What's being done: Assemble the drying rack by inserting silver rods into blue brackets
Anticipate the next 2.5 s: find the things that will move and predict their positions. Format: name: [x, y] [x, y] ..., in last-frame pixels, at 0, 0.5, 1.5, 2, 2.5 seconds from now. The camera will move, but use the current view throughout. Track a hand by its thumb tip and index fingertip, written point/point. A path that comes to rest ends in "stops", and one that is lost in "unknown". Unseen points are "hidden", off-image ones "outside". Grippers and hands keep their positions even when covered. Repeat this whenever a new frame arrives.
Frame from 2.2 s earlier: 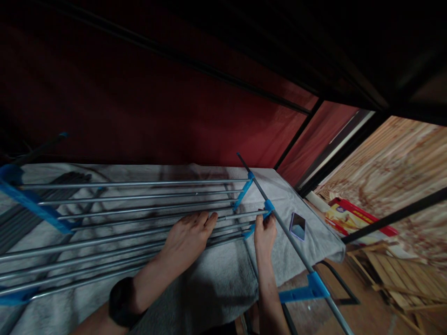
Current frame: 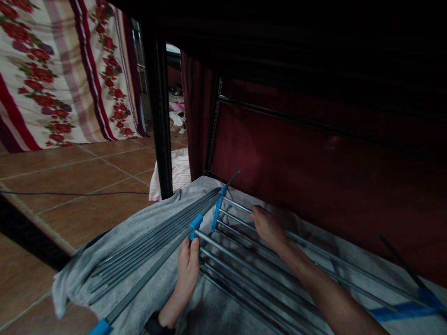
drying rack with silver rods and blue brackets: [262, 274] [262, 277] [263, 278] [278, 288] [278, 283]
left hand: [195, 238]/[198, 233] [195, 238]/[198, 232] [196, 238]/[198, 231] [183, 254]/[189, 244] [191, 274]/[197, 262]
right hand: [253, 214]/[249, 215] [253, 214]/[249, 216] [253, 214]/[249, 218] [250, 312]/[234, 297] [251, 312]/[247, 301]

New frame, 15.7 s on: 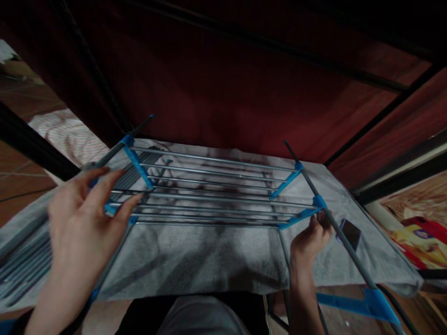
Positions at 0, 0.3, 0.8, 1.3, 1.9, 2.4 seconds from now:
drying rack with silver rods and blue brackets: [213, 198] [213, 206] [219, 205] [222, 201] stops
right hand: [315, 222]/[325, 212] [242, 246]/[236, 238] [216, 234]/[213, 228] [220, 234]/[218, 227] [223, 234]/[220, 229] [224, 233]/[220, 228]

